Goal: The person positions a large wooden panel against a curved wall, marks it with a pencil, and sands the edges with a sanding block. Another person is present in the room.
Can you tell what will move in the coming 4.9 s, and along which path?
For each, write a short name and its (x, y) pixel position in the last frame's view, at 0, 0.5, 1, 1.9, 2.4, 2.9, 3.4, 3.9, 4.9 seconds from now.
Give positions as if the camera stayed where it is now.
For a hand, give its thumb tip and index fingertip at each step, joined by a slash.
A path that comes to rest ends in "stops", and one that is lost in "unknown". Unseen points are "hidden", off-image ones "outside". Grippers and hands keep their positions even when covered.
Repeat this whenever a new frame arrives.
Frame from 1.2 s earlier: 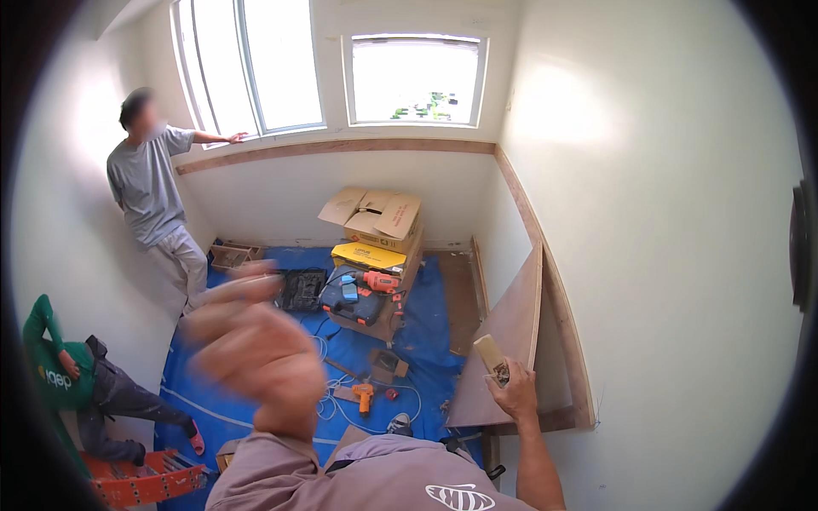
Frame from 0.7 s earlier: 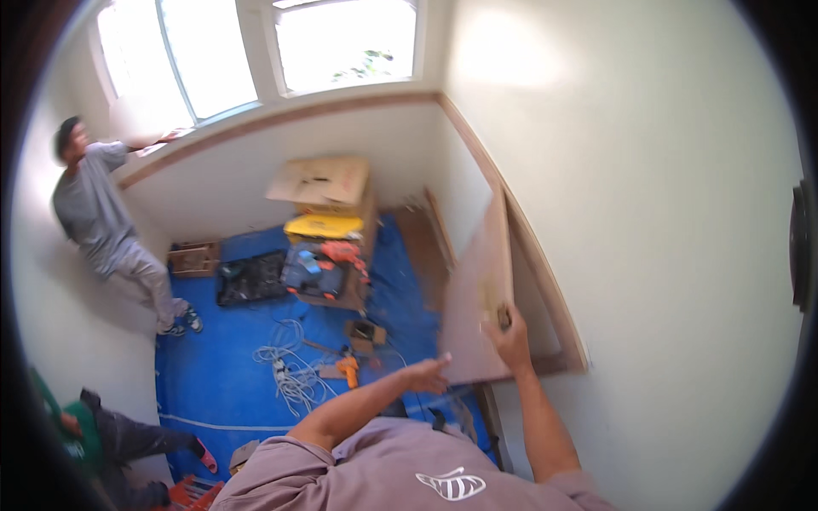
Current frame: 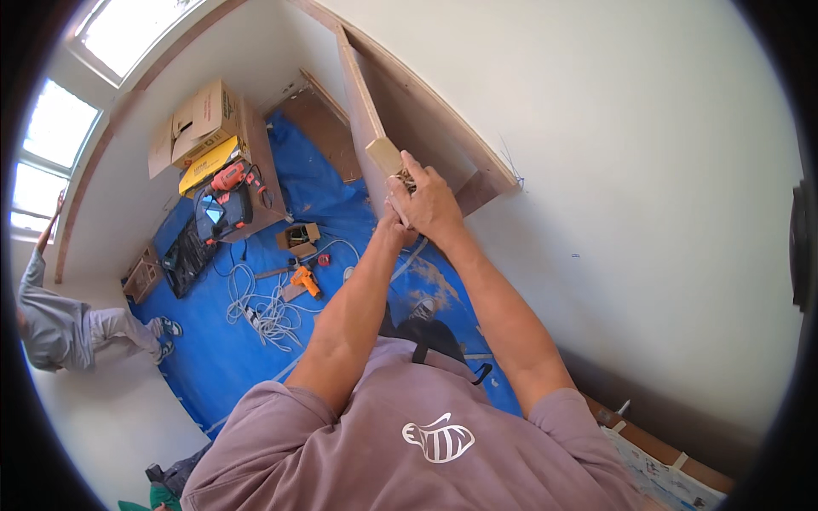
large plywood panel: (368, 130) (372, 140) (371, 142) (370, 129) (372, 141) (370, 140) (369, 129) (370, 142) (354, 121)
small wooden hand plane: (395, 169) (425, 236) (382, 123) (405, 195) (371, 91) (370, 100) (413, 179) (339, 47) (346, 112)
left hand: (386, 192)/(408, 192) (388, 194)/(410, 198) (383, 200)/(408, 203) (395, 198)/(418, 197) (389, 204)/(412, 198) (389, 203)/(417, 202) (402, 191)/(426, 187) (397, 211)/(425, 210) (309, 72)/(322, 76)
right hand: (394, 184)/(409, 155) (424, 255)/(439, 221) (382, 139)/(398, 114) (403, 205)/(414, 171) (370, 103)/(384, 85) (371, 112)/(385, 93) (409, 185)/(420, 155) (338, 53)/(352, 40) (344, 129)/(362, 101)

